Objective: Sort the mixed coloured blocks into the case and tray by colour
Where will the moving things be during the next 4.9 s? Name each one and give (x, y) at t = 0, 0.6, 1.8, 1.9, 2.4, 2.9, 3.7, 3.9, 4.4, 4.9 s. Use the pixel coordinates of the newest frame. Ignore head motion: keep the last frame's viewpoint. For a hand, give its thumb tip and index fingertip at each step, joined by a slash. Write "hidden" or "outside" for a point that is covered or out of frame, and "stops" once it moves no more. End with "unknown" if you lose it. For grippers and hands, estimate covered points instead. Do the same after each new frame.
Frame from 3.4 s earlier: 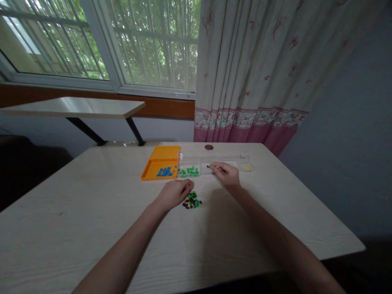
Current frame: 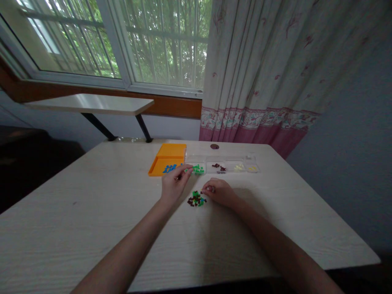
small brown block: (202, 193) (201, 193) (204, 181) (203, 181) (206, 179) (220, 167) (223, 165) hidden hidden hidden
left hand: (191, 170)/(191, 169) (190, 171)/(190, 169) (201, 183)/(201, 185) (201, 182)/(201, 184) unknown
right hand: (204, 192)/(204, 191) (204, 193)/(203, 193) (207, 183)/(205, 182) (207, 182)/(205, 181) (209, 180)/(208, 178) (223, 169)/(221, 166) (225, 166)/(224, 164) (224, 168)/(223, 166) (216, 176)/(213, 175) (205, 190)/(203, 189)

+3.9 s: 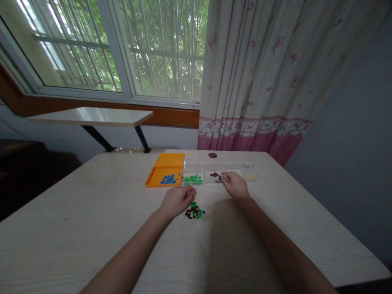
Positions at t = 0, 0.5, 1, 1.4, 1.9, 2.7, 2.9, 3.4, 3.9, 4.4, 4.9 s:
small yellow block: hidden hidden (201, 200) (201, 191) (201, 192) (217, 176) (224, 172) (229, 170) (252, 176) hidden hidden
left hand: (191, 193)/(193, 195) (192, 193)/(193, 194) (192, 194)/(194, 195) (200, 192)/(199, 196) (200, 193)/(200, 196) (197, 191)/(198, 194) (196, 194)/(197, 197) (193, 194)/(195, 196) (185, 199)/(184, 203) (183, 221)/(186, 207) (188, 220)/(191, 207)
right hand: (223, 177)/(221, 175) (215, 185)/(212, 185) (203, 200)/(201, 200) (204, 192)/(203, 192) (203, 194)/(201, 193) (219, 178)/(216, 179) (227, 174)/(224, 174) (231, 171)/(228, 171) (255, 174)/(254, 176) (216, 196)/(214, 193) (201, 213)/(199, 206)

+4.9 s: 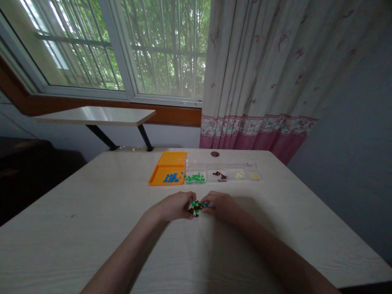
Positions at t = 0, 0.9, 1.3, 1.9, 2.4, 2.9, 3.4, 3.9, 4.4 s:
small green block: hidden hidden hidden (208, 199) (205, 194) (205, 193) (205, 191) (196, 178) (193, 178)
left hand: (191, 218)/(194, 206) (197, 208)/(202, 207) (196, 209)/(198, 198) (196, 203)/(204, 200) (207, 197)/(206, 196) (205, 196)/(205, 196) (203, 192)/(205, 190) (192, 183)/(193, 179) (190, 180)/(190, 178)
right hand: (204, 212)/(202, 205) (213, 205)/(205, 204) (212, 207)/(208, 201) (210, 201)/(210, 199) (208, 196)/(206, 194) (207, 195)/(207, 194) (209, 193)/(207, 190) (218, 190)/(217, 191) (216, 194)/(215, 195)

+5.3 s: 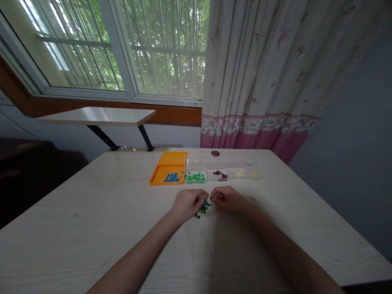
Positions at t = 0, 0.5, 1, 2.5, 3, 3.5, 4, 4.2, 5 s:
small brown block: (211, 198) (208, 192) (211, 187) (227, 174) hidden hidden hidden hidden hidden
small pale yellow block: hidden hidden hidden hidden (216, 201) (210, 192) stops
left hand: (205, 196)/(208, 197) (208, 194)/(207, 196) (205, 190)/(205, 194) (199, 190)/(198, 195) (199, 190)/(199, 195) (205, 192)/(204, 196) stops
right hand: (214, 200)/(212, 200) (210, 196)/(209, 192) (216, 187)/(213, 187) (231, 175)/(229, 175) (220, 199)/(218, 200) (213, 195)/(210, 193) (210, 195)/(205, 193) stops

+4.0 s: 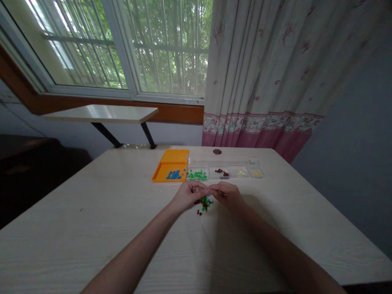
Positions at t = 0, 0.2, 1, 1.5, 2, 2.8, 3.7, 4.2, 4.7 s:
small pale yellow block: (208, 189) (209, 189) (209, 189) (209, 190) (226, 175) (230, 171) hidden hidden hidden
small pale yellow block: hidden hidden hidden hidden hidden hidden hidden (200, 197) (196, 189)
left hand: (209, 192)/(208, 192) (209, 191)/(207, 192) (209, 191)/(208, 191) (210, 193)/(208, 193) (208, 190)/(206, 192) (197, 190)/(197, 192) (191, 200)/(200, 203) (192, 198)/(200, 199) (193, 194)/(194, 196)
right hand: (211, 193)/(207, 190) (211, 192)/(209, 189) (212, 192)/(209, 190) (212, 195)/(210, 194) (229, 177)/(229, 180) (229, 172)/(230, 173) (222, 184)/(218, 182) (215, 191)/(211, 189) (215, 191)/(211, 190)

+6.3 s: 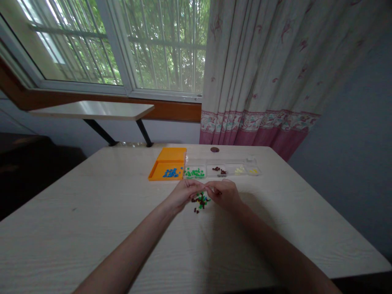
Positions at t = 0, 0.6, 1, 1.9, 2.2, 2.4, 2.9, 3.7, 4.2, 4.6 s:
small pale yellow block: (205, 185) (235, 167) (233, 170) (234, 170) hidden hidden hidden hidden hidden hidden
small brown block: hidden hidden hidden (194, 199) (194, 200) (195, 193) (202, 191) (229, 165) (228, 166) (225, 165)
left hand: (206, 186)/(205, 191) (200, 181)/(199, 184) (199, 181)/(198, 183) (189, 203)/(194, 200) (192, 201)/(193, 203) (195, 196)/(194, 199) (202, 190)/(201, 194) (194, 200)/(191, 203) (193, 197)/(189, 201) (193, 202)/(189, 203)
right hand: (208, 189)/(206, 188) (236, 168)/(234, 173) (234, 170)/(231, 173) (235, 172)/(233, 171) (214, 184)/(212, 183) (212, 189)/(208, 188) (205, 194)/(201, 189) (231, 170)/(229, 166) (230, 170)/(228, 166) (228, 167)/(227, 164)

